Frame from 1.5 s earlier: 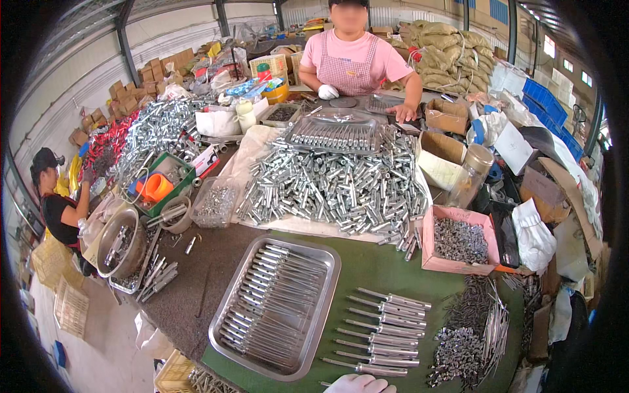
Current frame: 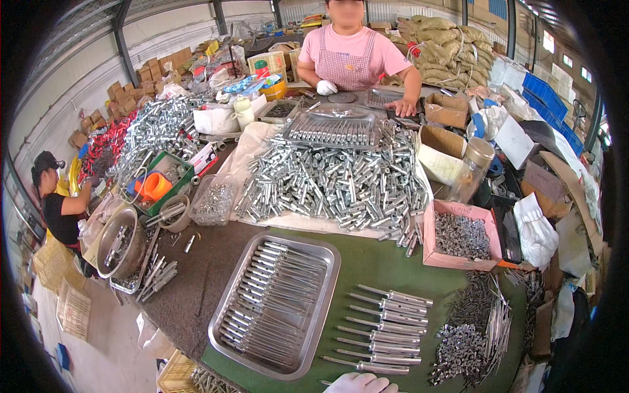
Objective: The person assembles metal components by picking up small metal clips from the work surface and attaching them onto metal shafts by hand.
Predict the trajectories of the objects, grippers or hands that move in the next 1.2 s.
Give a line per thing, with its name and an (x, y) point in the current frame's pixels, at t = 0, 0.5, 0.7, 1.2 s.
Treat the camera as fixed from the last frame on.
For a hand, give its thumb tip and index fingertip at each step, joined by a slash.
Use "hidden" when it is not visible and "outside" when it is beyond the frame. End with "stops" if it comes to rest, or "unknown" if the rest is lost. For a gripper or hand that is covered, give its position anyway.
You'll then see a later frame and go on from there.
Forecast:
left hand: outside/(394, 388) outside/(393, 389) outside/(393, 391) (390, 388)/(390, 381)

